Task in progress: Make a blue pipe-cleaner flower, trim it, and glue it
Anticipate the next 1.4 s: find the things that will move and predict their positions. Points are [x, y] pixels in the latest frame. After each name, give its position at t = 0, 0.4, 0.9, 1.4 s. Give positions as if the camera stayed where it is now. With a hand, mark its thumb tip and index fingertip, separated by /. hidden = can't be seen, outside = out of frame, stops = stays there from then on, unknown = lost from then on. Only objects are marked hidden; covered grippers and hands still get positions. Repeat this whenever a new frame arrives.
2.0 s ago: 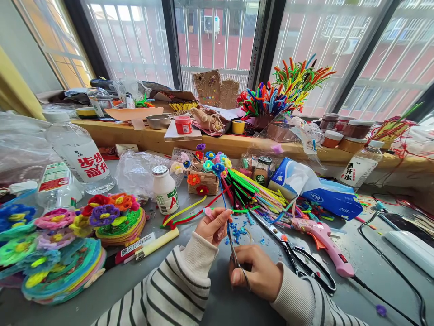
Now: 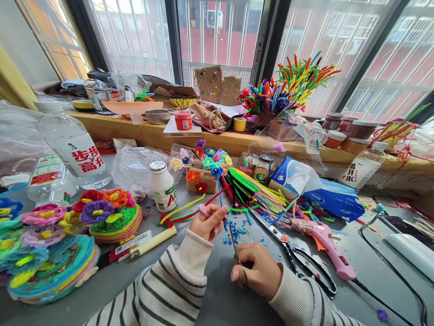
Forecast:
right hand: [231, 273]/[243, 287] [228, 278]/[235, 282] [222, 278]/[240, 284] [233, 275]/[246, 293]

